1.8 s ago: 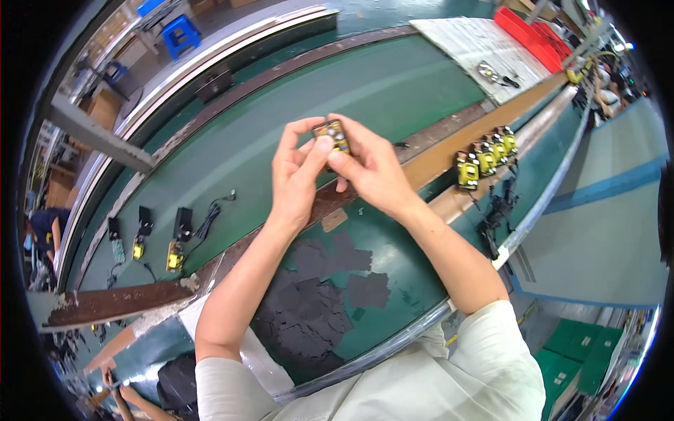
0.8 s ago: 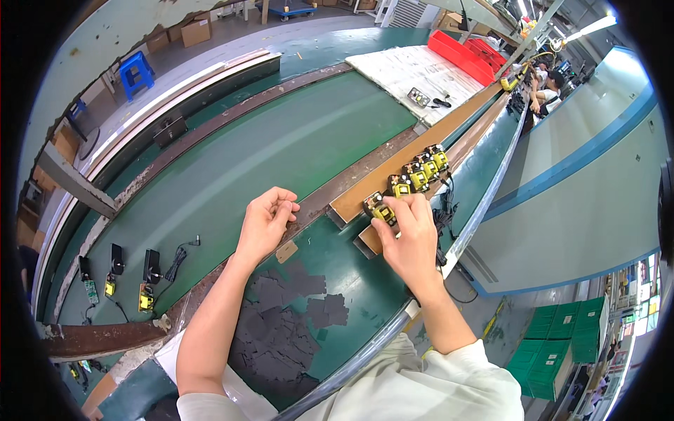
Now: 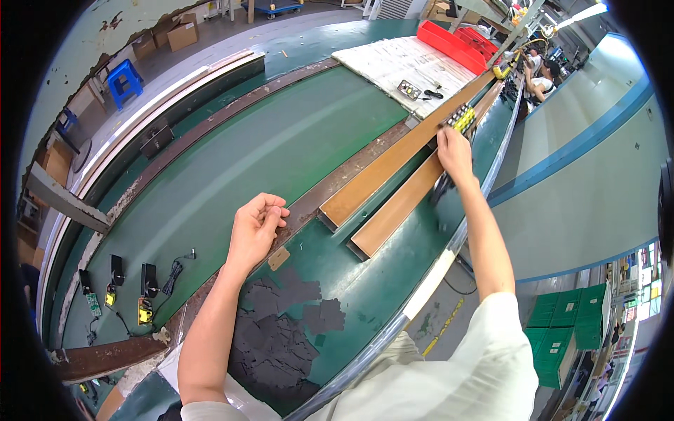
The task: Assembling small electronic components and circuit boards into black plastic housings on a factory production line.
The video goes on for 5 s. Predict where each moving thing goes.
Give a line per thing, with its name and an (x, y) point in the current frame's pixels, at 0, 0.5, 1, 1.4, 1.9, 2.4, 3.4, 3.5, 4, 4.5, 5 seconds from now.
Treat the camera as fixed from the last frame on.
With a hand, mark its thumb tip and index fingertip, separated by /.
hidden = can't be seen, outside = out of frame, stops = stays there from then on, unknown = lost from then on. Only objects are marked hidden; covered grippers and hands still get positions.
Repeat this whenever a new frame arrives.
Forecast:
black adapter housing with circuit board and cable: (449, 127) (478, 99) (478, 99) (478, 99) (478, 99) (478, 99) (478, 99) (478, 99) (478, 99) (478, 99) hidden
black adapter housing with circuit board and cable: (455, 123) (481, 96) (481, 96) (481, 96) (481, 96) (481, 96) (481, 96) (481, 96) (481, 96) (481, 96) hidden
black adapter housing with circuit board and cable: (459, 119) (483, 94) (483, 94) (483, 94) (483, 94) (483, 94) (483, 94) (483, 94) (483, 94) (483, 94) hidden
black adapter housing with circuit board and cable: (463, 116) (486, 91) (486, 91) (486, 91) (486, 91) (486, 91) (486, 91) (486, 91) (486, 91) (486, 91) hidden
black adapter housing with circuit board and cable: (468, 112) (488, 89) (488, 89) (488, 89) (488, 89) (488, 89) (488, 89) (488, 89) (488, 89) (488, 89) hidden
left hand: (277, 207)/(283, 206) (286, 223)/(286, 204) (292, 251)/(297, 214) (294, 261)/(298, 222) (297, 264)/(300, 224) (299, 263)/(303, 224) (293, 261)/(294, 226) (293, 261)/(295, 229) (286, 261)/(292, 240) (261, 261)/(265, 243) (160, 244)/(138, 241)
right hand: (435, 136)/(437, 136) (393, 155)/(404, 136) (246, 299)/(232, 252) (259, 316)/(230, 279) (258, 317)/(232, 279) (260, 316)/(234, 276) (253, 313)/(233, 279) (252, 308)/(233, 279) (250, 304)/(231, 276) (241, 297)/(220, 241) (264, 242)/(256, 215)

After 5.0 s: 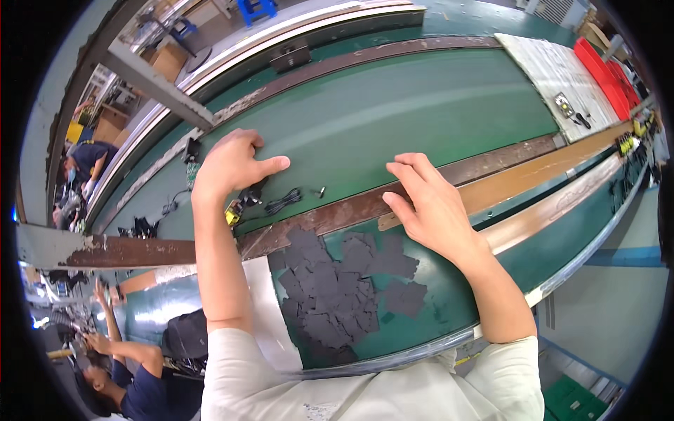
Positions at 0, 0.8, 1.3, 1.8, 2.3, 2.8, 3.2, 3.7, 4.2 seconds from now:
black adapter housing with circuit board and cable: (242, 203) (360, 65) (365, 110) (423, 135) (435, 161) (431, 161) (423, 155) (439, 152) (443, 150)
small black insulating sheet: hidden (356, 246) (389, 203) (423, 155) hidden hidden hidden hidden hidden
left hand: (277, 157)/(253, 147) (335, 60)/(333, 57) (352, 115)/(353, 110) (419, 155)/(424, 124) (424, 153)/(430, 145) (411, 141)/(414, 124) (401, 139)/(410, 122) (417, 165)/(420, 131) (431, 163)/(425, 133)
right hand: (391, 196)/(395, 167) (365, 257)/(361, 241) (384, 221)/(385, 214) (432, 148)/(436, 149) (455, 133)/(444, 144) (436, 142)/(422, 163) (408, 160)/(414, 158) (423, 148)/(436, 139) (423, 152)/(437, 133)

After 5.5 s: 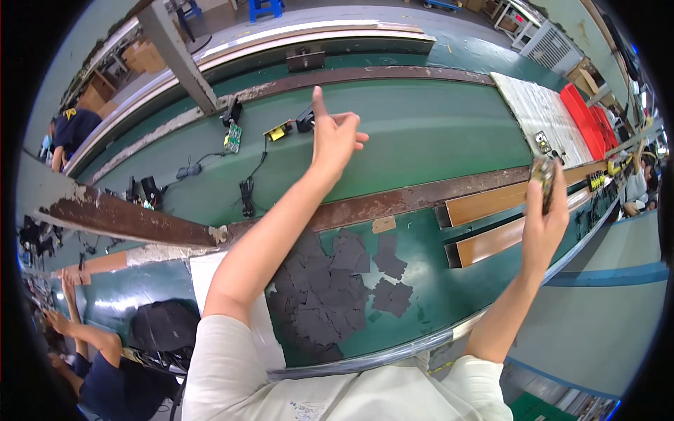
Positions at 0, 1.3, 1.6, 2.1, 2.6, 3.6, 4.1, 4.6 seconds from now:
black adapter housing with circuit board and cable: (543, 177) (508, 224) stops
black adapter housing with circuit board and cable: (295, 125) (397, 140) (408, 165) (404, 167) (402, 162) (397, 155) (401, 154) (486, 215)
small black insulating sheet: hidden (405, 180) (409, 166) hidden hidden hidden hidden hidden
left hand: (355, 115)/(322, 95) (393, 152)/(397, 132) (412, 167)/(417, 155) (400, 157)/(404, 149) (387, 152)/(391, 138) (394, 155)/(399, 133) (393, 157)/(397, 132) (297, 114)/(273, 81)
right hand: (532, 180)/(545, 161) (403, 175)/(406, 176) (427, 155)/(428, 156) (425, 156)/(415, 175) (396, 163)/(402, 159) (389, 166)/(396, 133) (402, 161)/(403, 139) (498, 220)/(518, 188)

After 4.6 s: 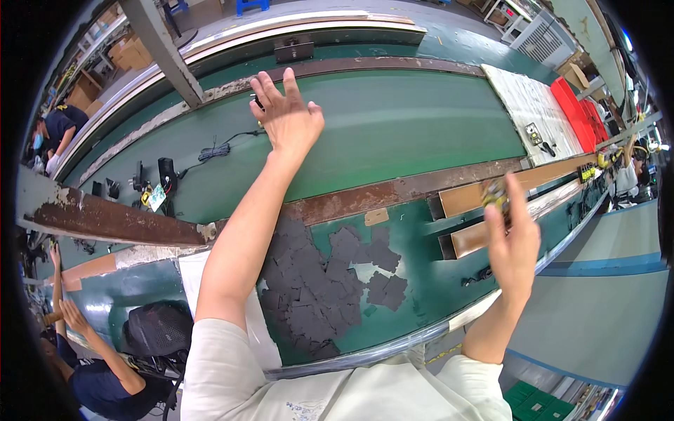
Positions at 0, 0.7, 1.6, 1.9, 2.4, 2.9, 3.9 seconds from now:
black adapter housing with circuit board and cable: (496, 197) (497, 218) stops
black adapter housing with circuit board and cable: (258, 106) hidden (439, 148) (452, 170) (435, 155) (449, 156) (460, 150)
left hand: (306, 103)/(284, 69) (407, 162)/(410, 154) (413, 159)/(419, 138) (425, 167)/(430, 159) (403, 143)/(407, 130) (410, 157)/(409, 136) (421, 146)/(419, 128)
right hand: (505, 201)/(521, 174) (370, 245)/(361, 225) (424, 151)/(425, 153) (454, 134)/(451, 136) (417, 160)/(416, 171) (414, 154)/(420, 149) (417, 158)/(422, 127)

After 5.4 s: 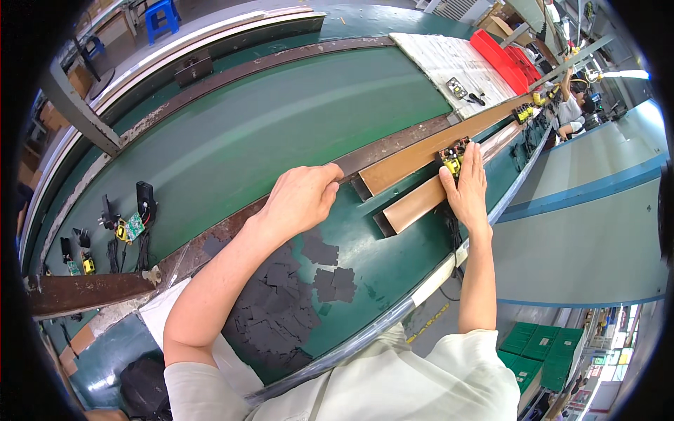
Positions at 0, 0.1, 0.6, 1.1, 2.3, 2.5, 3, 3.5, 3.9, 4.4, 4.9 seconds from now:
black adapter housing with circuit board and cable: (463, 147) (467, 146) (519, 114) stops
black adapter housing with circuit board and cable: (456, 155) (460, 152) (502, 127) stops
black adapter housing with circuit board and cable: (450, 162) (453, 159) (493, 133) stops
black adapter housing with circuit board and cable: (141, 212) (141, 212) (141, 212) (141, 212) (278, 117) (265, 123) (264, 87) (308, 121) (315, 125) (321, 129) (321, 136)
small black insulating sheet: hidden hidden hidden hidden (299, 209) (310, 182) (323, 148) (330, 136) (331, 134) (307, 143) hidden
left hand: (333, 187)/(336, 179) (333, 186)/(337, 178) (336, 187)/(338, 178) (172, 141)/(165, 151) (240, 94)/(248, 70) (239, 110)/(233, 110) (243, 112)/(247, 90) (299, 146)/(300, 107) (312, 148)/(306, 114) (314, 129)/(310, 120) (303, 133)/(305, 122)
right hand: (444, 169)/(473, 145) (447, 165)/(474, 142) (456, 125)/(470, 108) (284, 234)/(269, 209) (289, 202)/(303, 197) (299, 182)/(307, 182) (327, 138)/(329, 139) (336, 129)/(339, 129) (337, 129)/(340, 131) (346, 121)/(347, 110) (317, 155)/(327, 152)

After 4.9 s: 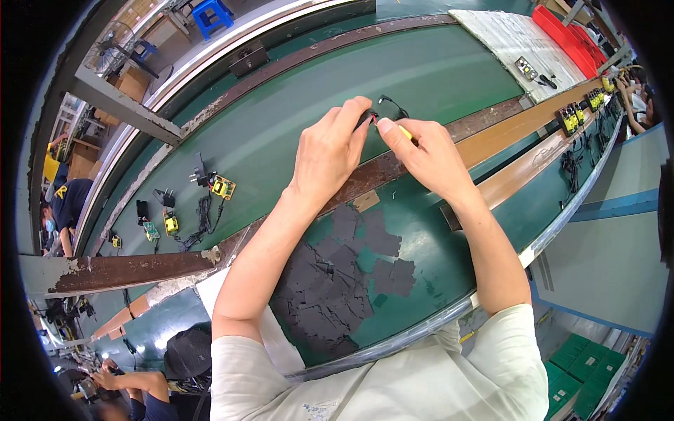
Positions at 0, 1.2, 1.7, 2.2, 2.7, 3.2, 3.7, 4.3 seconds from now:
black adapter housing with circuit board and cable: (379, 122) (376, 117) (384, 117) (554, 84) (510, 163) (503, 165) stops
black adapter housing with circuit board and cable: (214, 182) (214, 182) (214, 182) (214, 182) (239, 161) (328, 138) (322, 92) (376, 122)
small black insulating sheet: hidden hidden hidden hidden hidden hidden (362, 183) (395, 147)
left hand: (363, 118)/(363, 107) (368, 114)/(364, 97) (382, 121)/(376, 96) (315, 119)/(301, 69) (241, 138)/(236, 119) (347, 112)/(343, 104) (317, 97)/(321, 88) (389, 134)/(390, 115)
right hand: (379, 140)/(391, 137) (371, 135)/(371, 100) (379, 136)/(376, 97) (547, 88)/(552, 73) (518, 163)/(519, 147) (344, 230)/(331, 216) (363, 184)/(364, 177) (394, 121)/(395, 121)

